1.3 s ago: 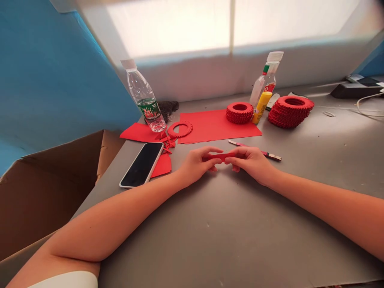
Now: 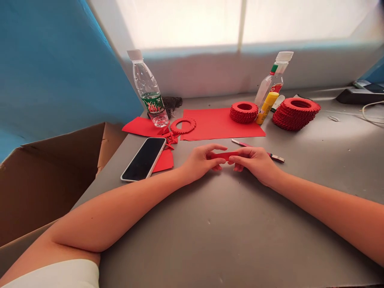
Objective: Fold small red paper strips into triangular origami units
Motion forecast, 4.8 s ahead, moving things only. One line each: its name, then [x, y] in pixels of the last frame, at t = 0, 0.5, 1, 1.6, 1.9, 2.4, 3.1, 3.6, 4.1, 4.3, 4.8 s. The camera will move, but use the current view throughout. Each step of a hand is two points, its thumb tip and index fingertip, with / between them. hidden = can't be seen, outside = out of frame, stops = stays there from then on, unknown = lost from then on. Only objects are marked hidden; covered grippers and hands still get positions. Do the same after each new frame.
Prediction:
small red paper strip: [224, 156] [225, 156] [225, 156] [226, 156] [226, 156] [227, 155] [225, 152] [224, 145] [223, 153] [226, 158] [228, 161]
left hand: [226, 161]/[228, 150] [227, 161]/[228, 151] [227, 161]/[227, 153] [227, 161]/[227, 154] [227, 162]/[227, 154] [227, 161]/[228, 152] [224, 156]/[222, 143] [212, 136]/[209, 133] [222, 158]/[222, 144] [224, 165]/[230, 149] [228, 166]/[231, 146]
right hand: [231, 158]/[227, 158] [231, 158]/[227, 159] [232, 158]/[227, 157] [229, 162]/[226, 159] [230, 162]/[226, 158] [230, 160]/[229, 154] [231, 157]/[234, 153] [235, 153]/[232, 153] [229, 166]/[224, 166] [230, 163]/[227, 164] [232, 158]/[230, 156]

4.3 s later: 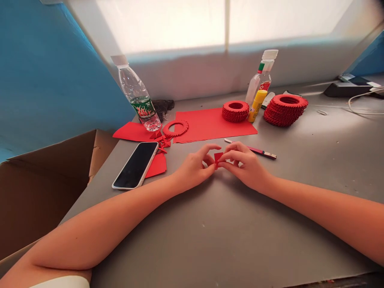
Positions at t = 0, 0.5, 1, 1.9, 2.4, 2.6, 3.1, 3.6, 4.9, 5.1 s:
small red paper strip: [218, 159] [220, 162] [216, 159] [217, 161] [217, 160] [218, 159] [217, 165] [216, 166] [218, 167] [220, 167]
left hand: [216, 166]/[221, 149] [221, 167]/[222, 147] [219, 161]/[218, 142] [219, 165]/[221, 144] [218, 158]/[218, 145] [220, 158]/[221, 148] [213, 164]/[215, 160] [216, 165]/[214, 165] stops
right hand: [221, 164]/[219, 165] [223, 159]/[222, 157] [223, 158]/[219, 159] [223, 158]/[220, 161] [222, 159]/[219, 160] [222, 159]/[222, 162] [223, 160]/[223, 163] [224, 170]/[219, 170] [226, 172]/[222, 175] [228, 174]/[229, 179]

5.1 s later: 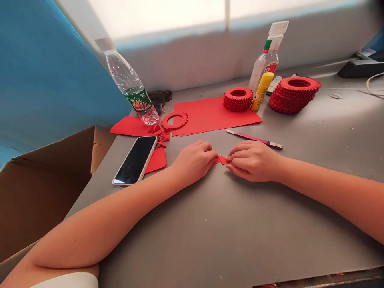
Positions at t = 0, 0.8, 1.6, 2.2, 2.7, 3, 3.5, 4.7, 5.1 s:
small red paper strip: [222, 160] [223, 160] [220, 160] [221, 161] [221, 160] [221, 160] [220, 160] [219, 150] [217, 148]
left hand: [217, 158]/[216, 159] [218, 156]/[212, 159] [220, 163]/[218, 164] [220, 165]/[219, 167] [216, 165]/[220, 167] [212, 167]/[219, 168] [223, 171]/[226, 148] [226, 156]/[223, 138] [224, 154]/[221, 137]
right hand: [230, 167]/[232, 172] [224, 159]/[227, 163] [224, 161]/[222, 160] [224, 161]/[219, 157] [224, 160]/[219, 155] [224, 161]/[220, 160] [228, 157]/[224, 162] [229, 146]/[227, 153] [229, 146]/[227, 152]

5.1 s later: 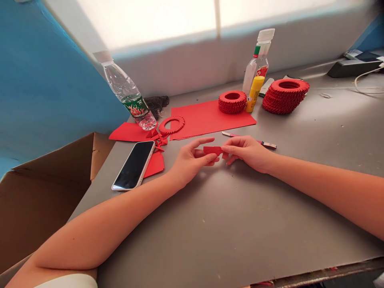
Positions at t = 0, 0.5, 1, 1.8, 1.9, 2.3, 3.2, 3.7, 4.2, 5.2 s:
small red paper strip: [212, 150] [213, 152] [211, 151] [214, 156] [214, 156] [216, 159] [216, 165] [217, 168] [216, 165] [217, 158]
left hand: [219, 155]/[215, 139] [220, 157]/[216, 140] [217, 153]/[212, 138] [219, 159]/[215, 141] [219, 159]/[215, 141] [220, 161]/[218, 142] [218, 155]/[219, 145] [214, 161]/[224, 149] [214, 159]/[222, 145] [222, 157]/[221, 159]
right hand: [223, 147]/[222, 154] [223, 150]/[221, 153] [226, 155]/[221, 157] [219, 164]/[221, 158] [219, 165]/[219, 157] [221, 153]/[218, 149] [223, 160]/[218, 161] [219, 159]/[217, 163] [219, 159]/[220, 164] [220, 157]/[220, 158]

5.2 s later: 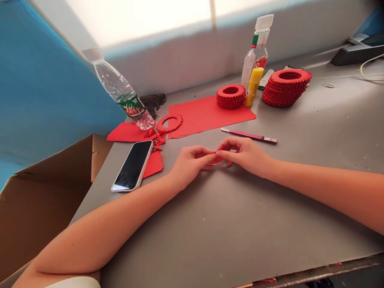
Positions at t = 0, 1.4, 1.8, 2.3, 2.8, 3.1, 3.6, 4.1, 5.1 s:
left hand: [221, 155]/[219, 157] [217, 152]/[220, 155] [215, 149]/[216, 150] [217, 156]/[219, 154] [218, 154]/[216, 153] [217, 155]/[215, 144] [217, 155]/[215, 144] [212, 155]/[215, 153] [220, 165]/[220, 144]

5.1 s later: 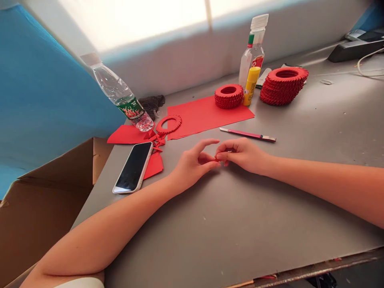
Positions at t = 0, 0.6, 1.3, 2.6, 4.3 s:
small red paper strip: [217, 159] [216, 151] [214, 152] [176, 119] hidden
left hand: [219, 164]/[219, 143] [216, 153]/[221, 152] [217, 154]/[217, 160] [174, 127]/[173, 132] [151, 160]/[143, 161]
right hand: [219, 156]/[219, 161] [218, 151]/[219, 156] [216, 151]/[219, 158] [217, 148]/[212, 149] [153, 179]/[152, 184]

